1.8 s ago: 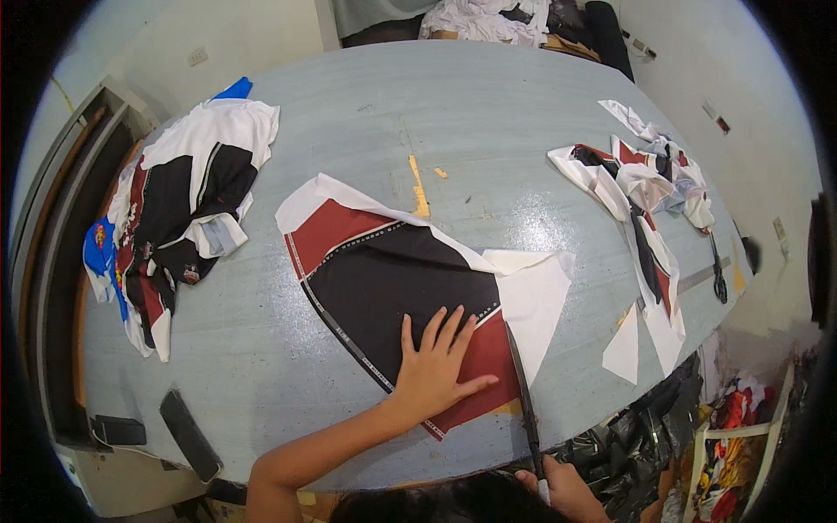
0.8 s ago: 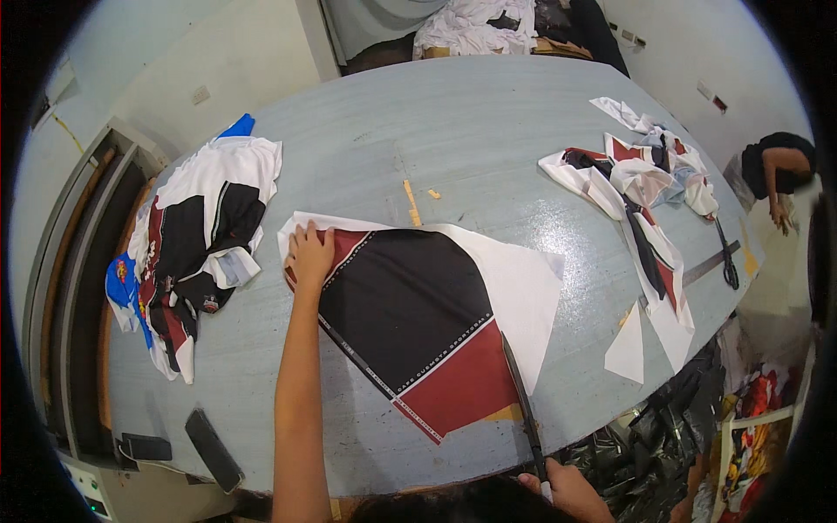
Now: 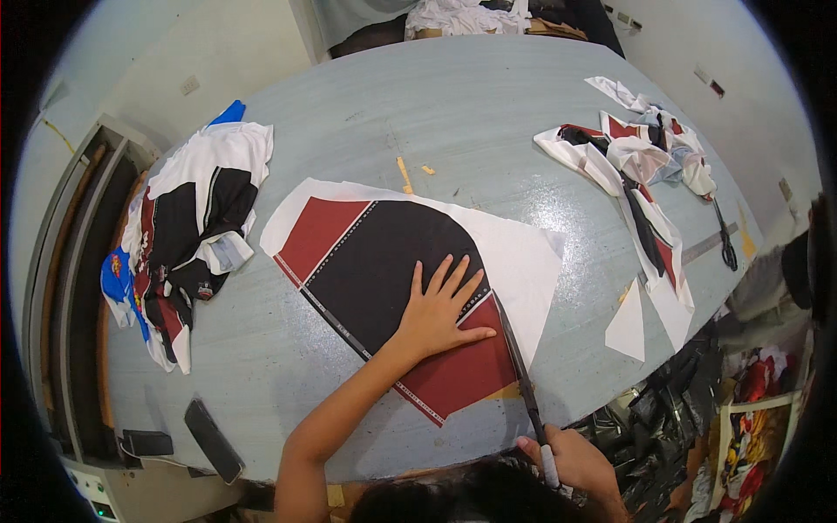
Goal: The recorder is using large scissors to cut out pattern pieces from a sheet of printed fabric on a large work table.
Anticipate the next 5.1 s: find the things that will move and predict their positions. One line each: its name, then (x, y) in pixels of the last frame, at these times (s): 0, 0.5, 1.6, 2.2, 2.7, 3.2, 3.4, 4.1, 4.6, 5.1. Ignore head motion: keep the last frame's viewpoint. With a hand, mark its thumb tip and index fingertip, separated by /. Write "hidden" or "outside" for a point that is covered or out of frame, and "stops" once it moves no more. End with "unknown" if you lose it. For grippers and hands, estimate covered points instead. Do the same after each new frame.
large black scissors with white-wrapped handle: (528, 392) (521, 396) (520, 381) (523, 374) (522, 369) (520, 358) (525, 359) (518, 341) (521, 338) (528, 340)
right hand: (520, 440)/(546, 451) (510, 443)/(540, 451) (511, 429)/(536, 442) (513, 421)/(538, 433) (511, 410)/(535, 425) (511, 397)/(534, 416) (515, 398)/(538, 414) (514, 379)/(539, 406) (516, 378)/(542, 396) (527, 380)/(553, 395)

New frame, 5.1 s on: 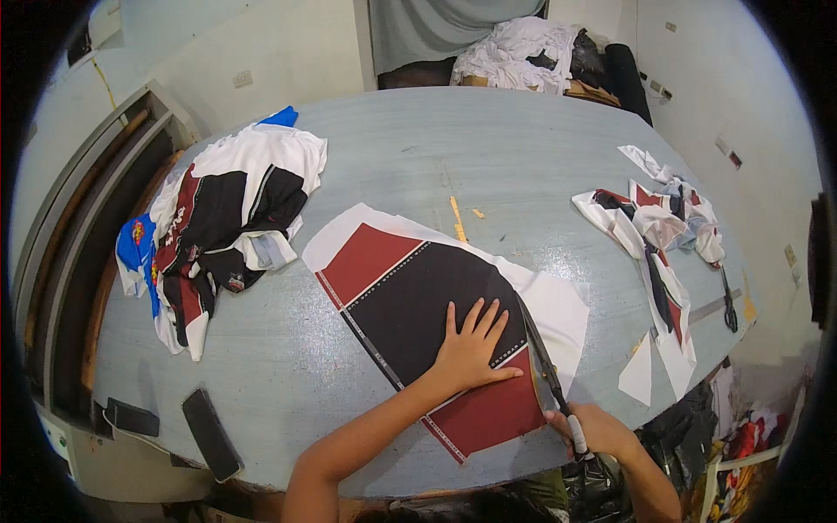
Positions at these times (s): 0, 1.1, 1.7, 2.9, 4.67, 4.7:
large black scissors with white-wrapped handle: (551, 379) (554, 375) (550, 369) (558, 364) (549, 346) (549, 345)
black and maroon printed fabric panel: (430, 316) hidden hidden (426, 349) (423, 355) (423, 355)
right hand: (548, 414)/(566, 432) (561, 411)/(574, 428) (553, 405)/(578, 420) (571, 407)/(594, 415) (564, 382)/(588, 383) (565, 381)/(589, 382)

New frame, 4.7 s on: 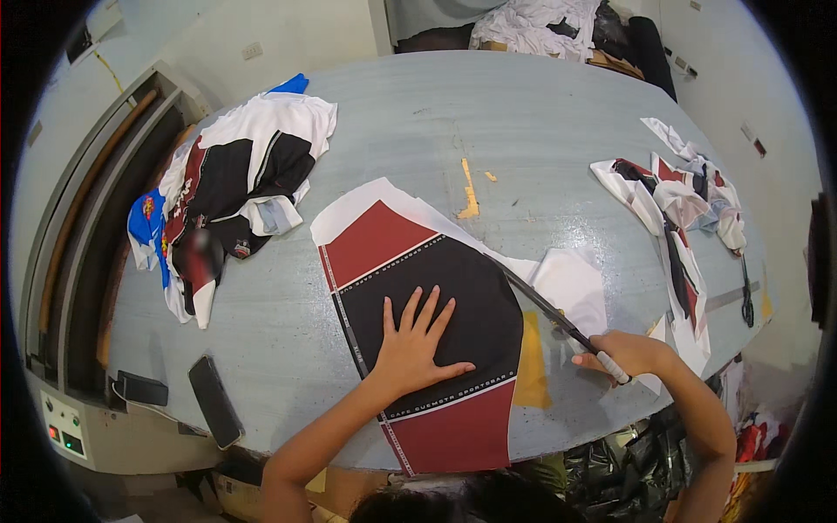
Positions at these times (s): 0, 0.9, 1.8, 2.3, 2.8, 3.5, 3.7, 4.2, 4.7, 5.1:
large black scissors with white-wrapped handle: (560, 322) (557, 378) (537, 366) (538, 367) (542, 363) (531, 348) (537, 353) (531, 345) (528, 335) (523, 331)
black and maroon printed fabric panel: (429, 324) (410, 344) (410, 345) (410, 345) (410, 344) hidden hidden hidden (412, 346) (413, 347)
left hand: (470, 370)/(450, 302) (482, 335)/(474, 290) unknown
right hand: (574, 362)/(599, 364) (567, 429)/(595, 430) (537, 409)/(572, 416) (540, 409)/(572, 419) (548, 409)/(578, 409) (538, 397)/(576, 402) (544, 399)/(580, 402) (540, 391)/(574, 393) (536, 380)/(570, 383) (531, 372)/(565, 376)

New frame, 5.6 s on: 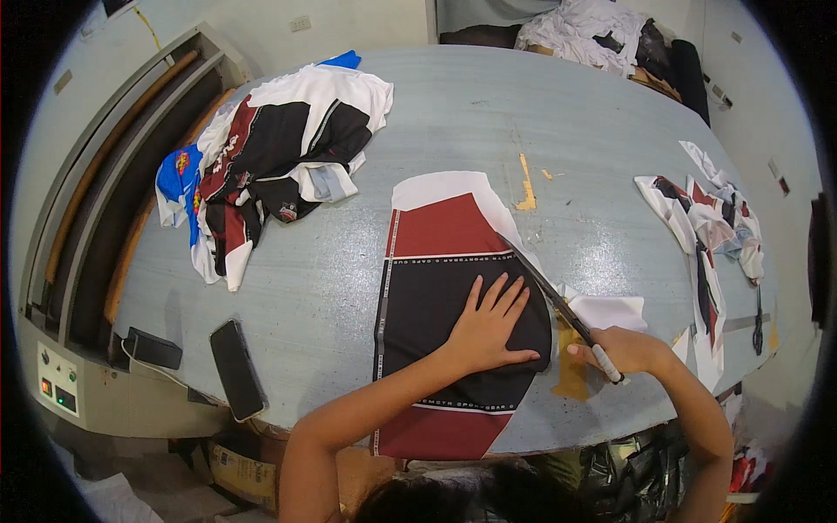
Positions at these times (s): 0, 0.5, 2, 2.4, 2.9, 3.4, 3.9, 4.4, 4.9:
large black scissors with white-wrapped handle: (564, 310) (563, 304) (537, 283) (537, 278) (534, 277) (528, 271) (527, 272) (524, 269) (519, 266)
right hand: (571, 350)/(598, 359) (568, 342)/(592, 349) (536, 313)/(571, 348) (537, 305)/(574, 347) (532, 308)/(568, 336) (525, 300)/(562, 329) (528, 301)/(567, 338) (522, 299)/(563, 334) (517, 296)/(554, 327)

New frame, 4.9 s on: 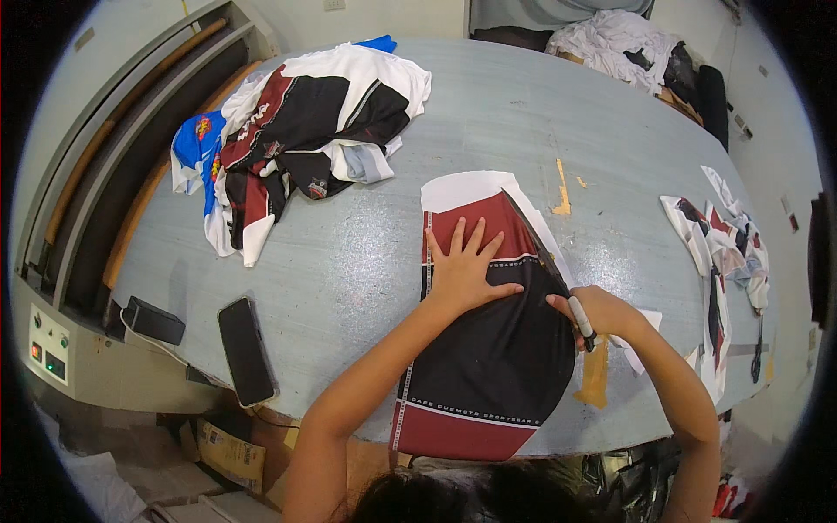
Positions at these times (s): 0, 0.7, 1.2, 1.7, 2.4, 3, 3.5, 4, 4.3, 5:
large black scissors with white-wrapped handle: (552, 268) (543, 253) (535, 241) (629, 408) (657, 424) (678, 399) (660, 383) (646, 389) (620, 407) (608, 408)
black and maroon printed fabric panel: (489, 337) (489, 338) (488, 339) (497, 314) (492, 306) (492, 306) (492, 306) (489, 276) (474, 266) (472, 264)
large white fabric offcut: hidden hidden (591, 307) (672, 374) (672, 409) (592, 432) (409, 508) hidden hidden hidden
small triangular white fabric scrap: (693, 360) (693, 360) (693, 360) (693, 360) (699, 384) hidden hidden hidden hidden hidden
right hand: (548, 298)/(579, 332) (536, 279)/(567, 320) (527, 257)/(546, 286) (618, 427)/(589, 460) (632, 461)/(618, 471) (672, 432)/(649, 450) (651, 415)/(638, 434) (628, 436)/(625, 435) (614, 477)/(608, 464) (604, 459)/(600, 470)

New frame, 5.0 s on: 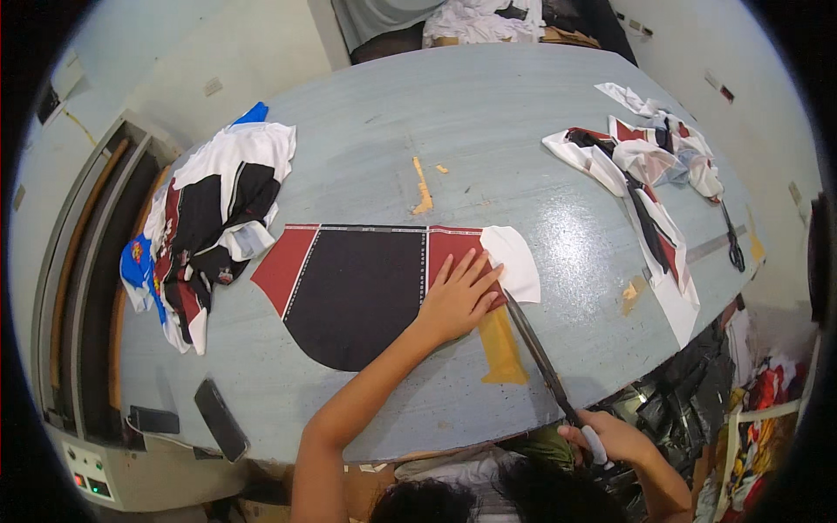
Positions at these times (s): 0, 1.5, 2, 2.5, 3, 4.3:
large black scissors with white-wrapped handle: (551, 377) (549, 371) (547, 367) (541, 356) (543, 352) (530, 332)
left hand: (496, 298)/(500, 266) (495, 317)/(472, 253) unknown
right hand: (559, 430)/(571, 438) (547, 416)/(577, 428) (546, 416)/(575, 425) (541, 401)/(571, 416) (544, 403)/(575, 417) (530, 376)/(564, 399)

